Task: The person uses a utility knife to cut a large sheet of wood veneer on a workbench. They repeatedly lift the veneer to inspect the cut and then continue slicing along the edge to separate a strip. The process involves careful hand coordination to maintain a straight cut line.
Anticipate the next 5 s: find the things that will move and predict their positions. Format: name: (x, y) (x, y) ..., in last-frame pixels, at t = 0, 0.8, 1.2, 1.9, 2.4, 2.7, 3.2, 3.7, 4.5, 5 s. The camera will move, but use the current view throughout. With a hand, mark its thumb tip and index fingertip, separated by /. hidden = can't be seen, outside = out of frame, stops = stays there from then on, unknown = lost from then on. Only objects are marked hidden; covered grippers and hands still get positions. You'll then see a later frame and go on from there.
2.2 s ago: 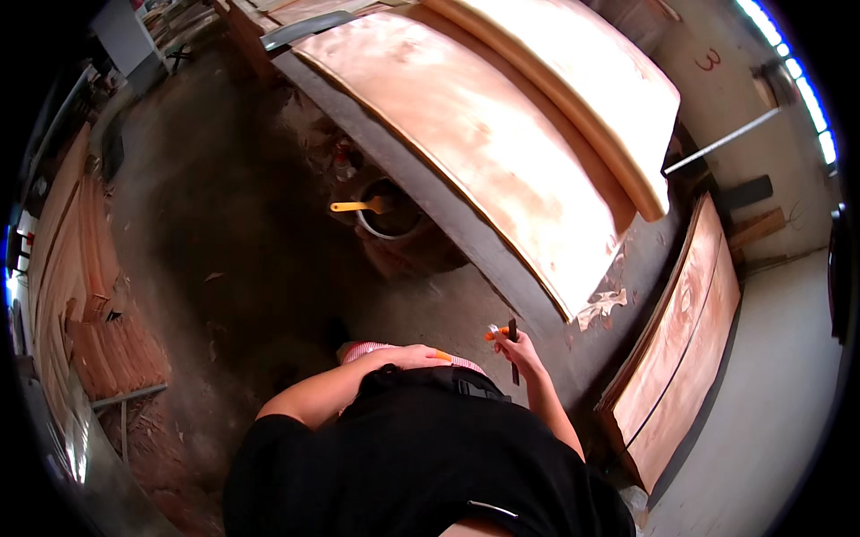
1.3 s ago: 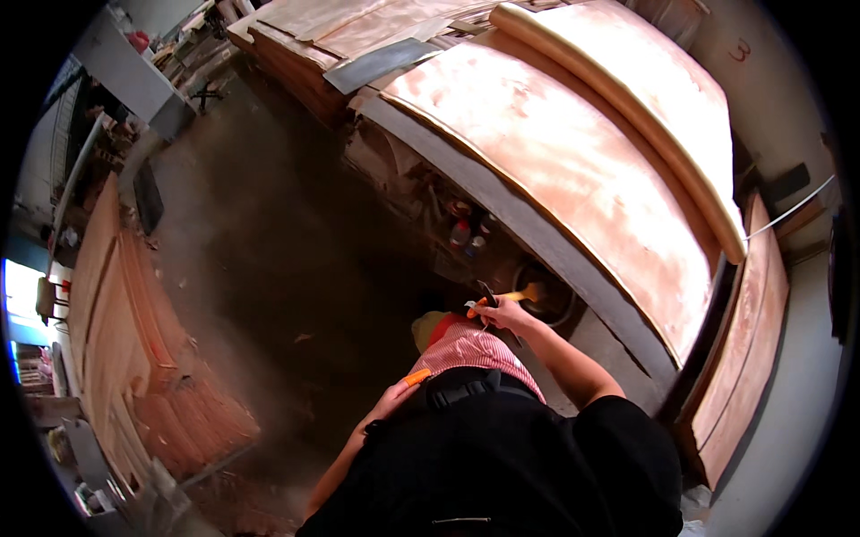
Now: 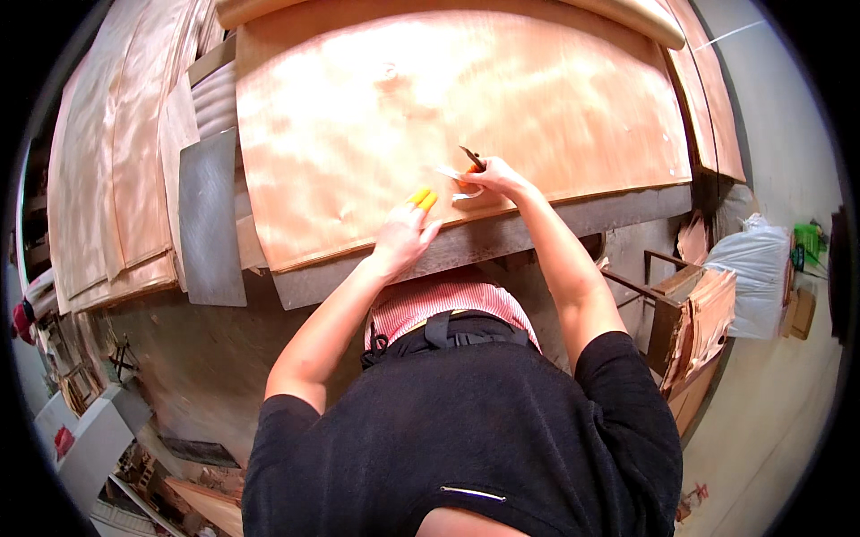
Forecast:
black utility knife: (477, 162) (473, 167) (505, 136) (364, 212) (393, 184) (342, 143) (352, 147) (455, 123) (486, 159) (480, 152)
short white tape strip: (457, 180) (458, 181) (492, 149) (353, 230) (367, 202) (325, 158) (327, 161) (429, 112) (470, 144) (463, 136)
large wood veneer sheet: (611, 13) (611, 13) (611, 13) (611, 13) (611, 13) (611, 13) (611, 13) (611, 13) outside outside
left hand: (439, 224)/(431, 196) (466, 218)/(448, 179) (469, 213)/(450, 174) (360, 274)/(336, 246) (375, 272)/(345, 235) (344, 219)/(329, 213) (339, 201)/(321, 176) (325, 190)/(312, 168) (305, 66)/(294, 29) (190, 16)/(190, 21)
right hand: (459, 178)/(465, 182) (464, 184)/(467, 189) (505, 146)/(512, 152) (354, 229)/(362, 232) (373, 199)/(379, 196) (331, 159)/(339, 165) (338, 161)/(344, 161) (430, 111)/(429, 124) (480, 133)/(475, 147) (475, 125)/(468, 139)

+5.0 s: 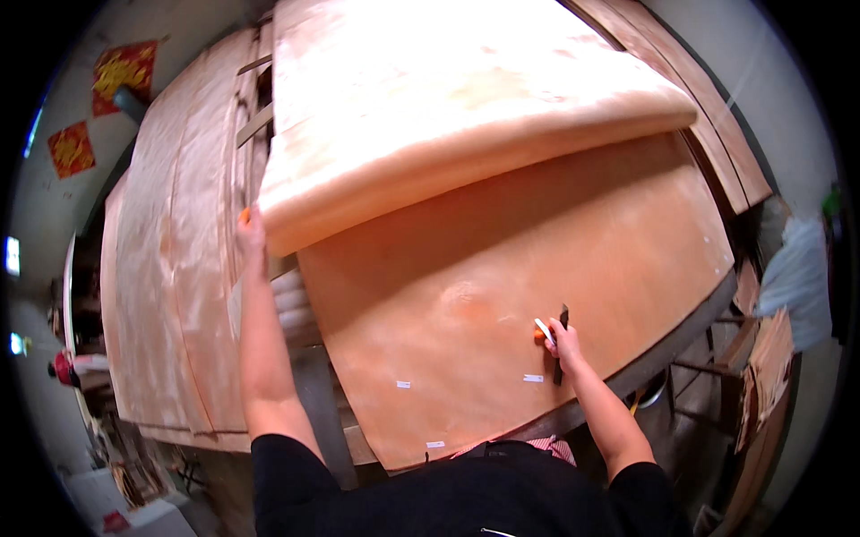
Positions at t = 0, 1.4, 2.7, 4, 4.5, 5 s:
black utility knife: (560, 344) (570, 364) (600, 356) (547, 275) (610, 296) (640, 432)
short white tape strip: (544, 330) (564, 342) (583, 367) (543, 288) hidden hidden
large wood veneer sheet: (457, 101) (514, 260) (561, 310) (553, 292) stops
left hand: (252, 207)/(252, 207) (269, 398)/(310, 379) (571, 418)/(556, 390) (585, 406)/(572, 383) (589, 395)/(578, 380) (550, 324)/(523, 299)
right hand: (553, 318)/(548, 333) (569, 340)/(556, 345) (591, 370)/(588, 370) (539, 293)/(541, 288) (595, 304)/(592, 300) (638, 419)/(625, 417)

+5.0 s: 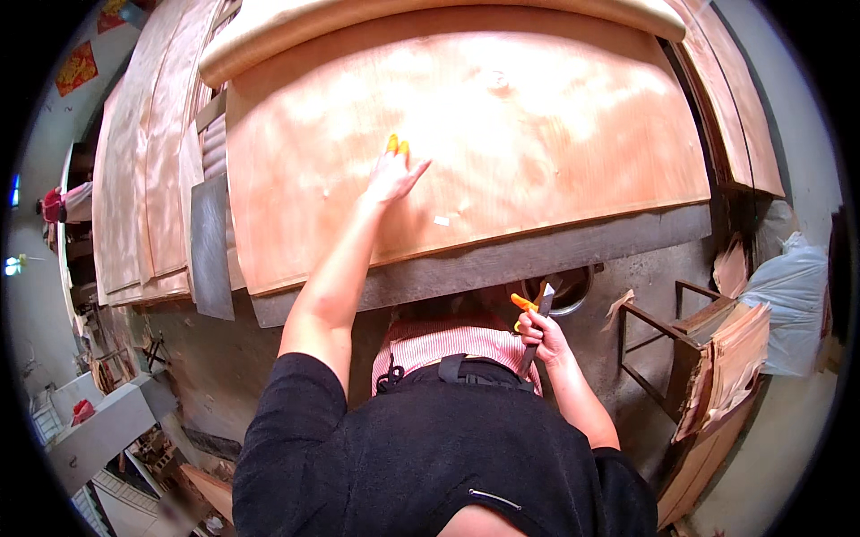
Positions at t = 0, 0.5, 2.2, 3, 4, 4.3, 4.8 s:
black utility knife: (536, 329) (543, 346) (728, 320) (730, 143) hidden (737, 45) (753, 112)
torn length of white tape: hidden hidden hidden hidden (695, 4) (726, 58) (754, 76)
left hand: (427, 164)/(402, 138) (463, 339)/(463, 317) (682, 292)/(674, 286) (648, 167)/(636, 146) (657, 161)/(641, 143) (700, 95)/(679, 75) (772, 67)/(767, 64)
right hand: (533, 310)/(519, 303) (541, 331)/(522, 318) (739, 310)/(738, 294) (727, 123)/(719, 121) unknown

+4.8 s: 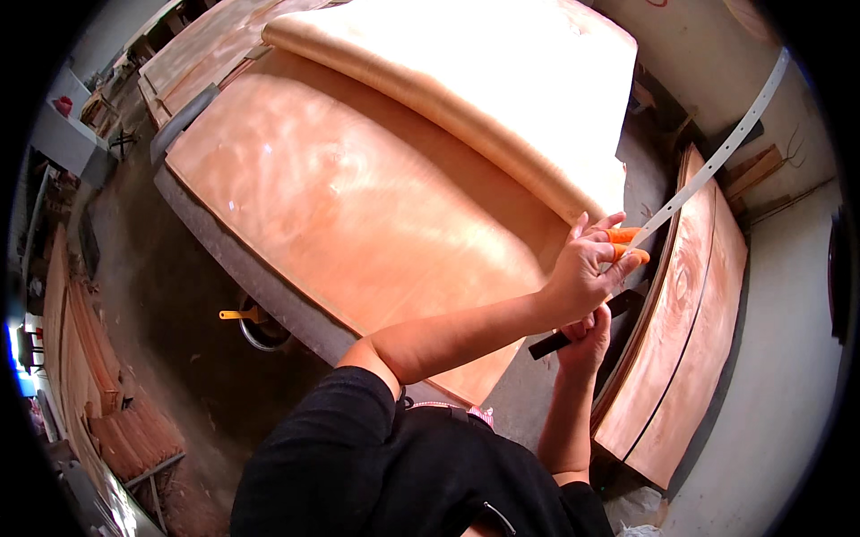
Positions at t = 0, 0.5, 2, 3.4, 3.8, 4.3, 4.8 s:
black utility knife: (578, 330) (556, 326) (331, 272) (599, 357) (580, 401) (565, 381) (563, 383)
torn length of white tape: (605, 275) (491, 332) (351, 303) (580, 346) (565, 393) (556, 366) (557, 365)
long white perforated tape: (719, 158) (680, 117) stops
large wood veneer sheet: (504, 81) (504, 81) (504, 81) (504, 81) (523, 107) (519, 128) (474, 200)
left hand: (640, 259)/(643, 261) (532, 263)/(542, 248) (309, 286)/(302, 267) (397, 177)/(392, 158) (533, 188)/(562, 151) (568, 181)/(561, 167) (499, 281)/(493, 256)
right hand: (599, 296)/(593, 306) (535, 312)/(534, 305) (327, 280)/(334, 286) (588, 350)/(579, 349) (578, 396)/(568, 392) (562, 375)/(553, 373) (561, 375)/(551, 373)

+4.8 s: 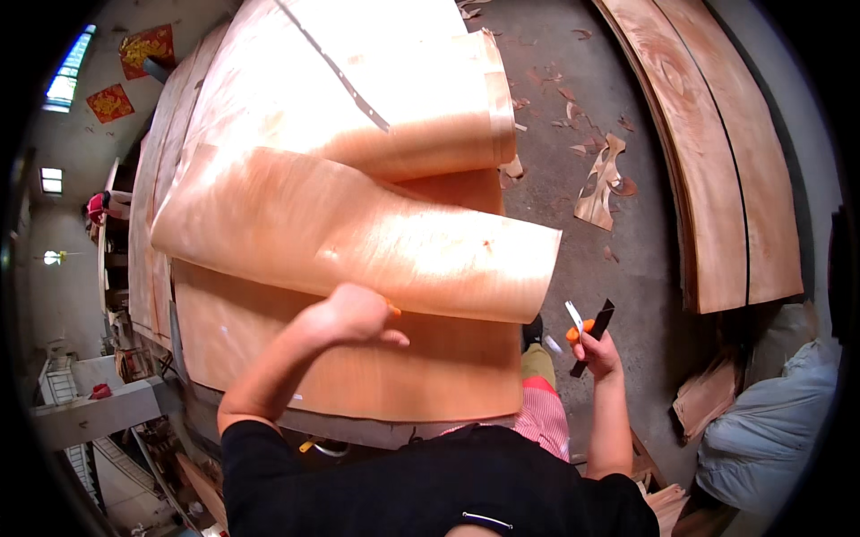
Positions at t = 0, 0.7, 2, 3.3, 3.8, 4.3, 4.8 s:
black utility knife: (591, 338) (588, 386) (470, 324) (477, 444) (382, 461) (252, 372) (264, 375)
torn length of white tape: (571, 324) (556, 381) (483, 348) (462, 438) (368, 454) (260, 387) (266, 385)
large wood veneer sheet: (363, 235) (382, 298) (340, 264) stops
left hand: (409, 325)/(396, 296) (424, 430)/(411, 396) (474, 383)/(450, 356) (364, 462)/(348, 450) (310, 450)/(297, 438) (258, 392)/(240, 377) (268, 398)/(251, 378)
right hand: (582, 333)/(570, 335) (569, 393)/(561, 391) (463, 340)/(468, 346) (472, 449)/(468, 436) (369, 459)/(375, 456) (250, 380)/(257, 383) (263, 381)/(269, 382)

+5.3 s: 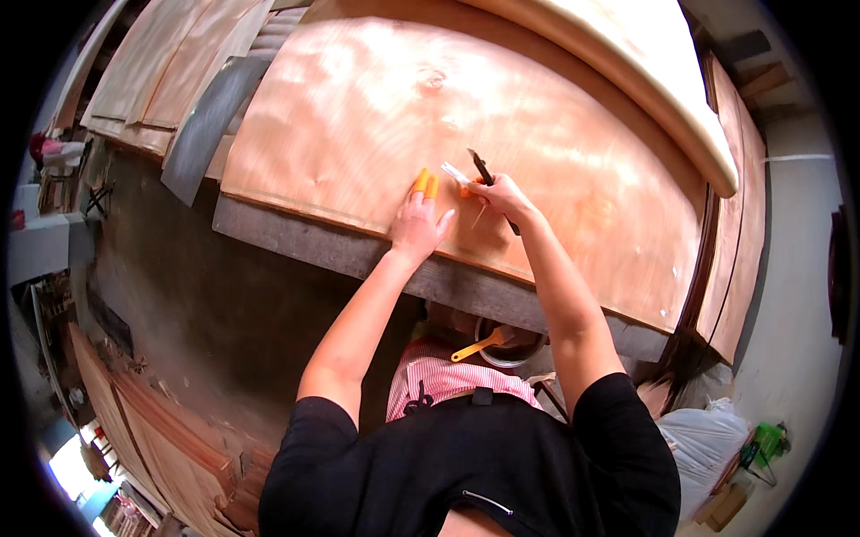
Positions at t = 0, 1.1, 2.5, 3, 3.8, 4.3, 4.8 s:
black utility knife: (493, 189) (620, 371) (671, 344) (686, 319) (697, 310) (706, 313) (736, 327)
torn length of white tape: (462, 181) (613, 360) (667, 334) (682, 310) (694, 303) (703, 307) (724, 335)
large wood veneer sheet: (645, 54) (645, 54) (645, 54) (669, 58) (661, 85) (675, 111) (670, 182)
left hand: (451, 216)/(435, 200) (508, 341)/(498, 320) (678, 243)/(677, 227) (687, 152)/(681, 120) (680, 164)/(673, 135) (721, 171)/(708, 147) (693, 279)/(681, 257)
right hand: (468, 185)/(469, 194) (619, 362)/(611, 358) (670, 334)/(666, 335) (686, 309)/(679, 306) (698, 300)/(692, 296) (706, 305)/(703, 300) (731, 328)/(729, 324)

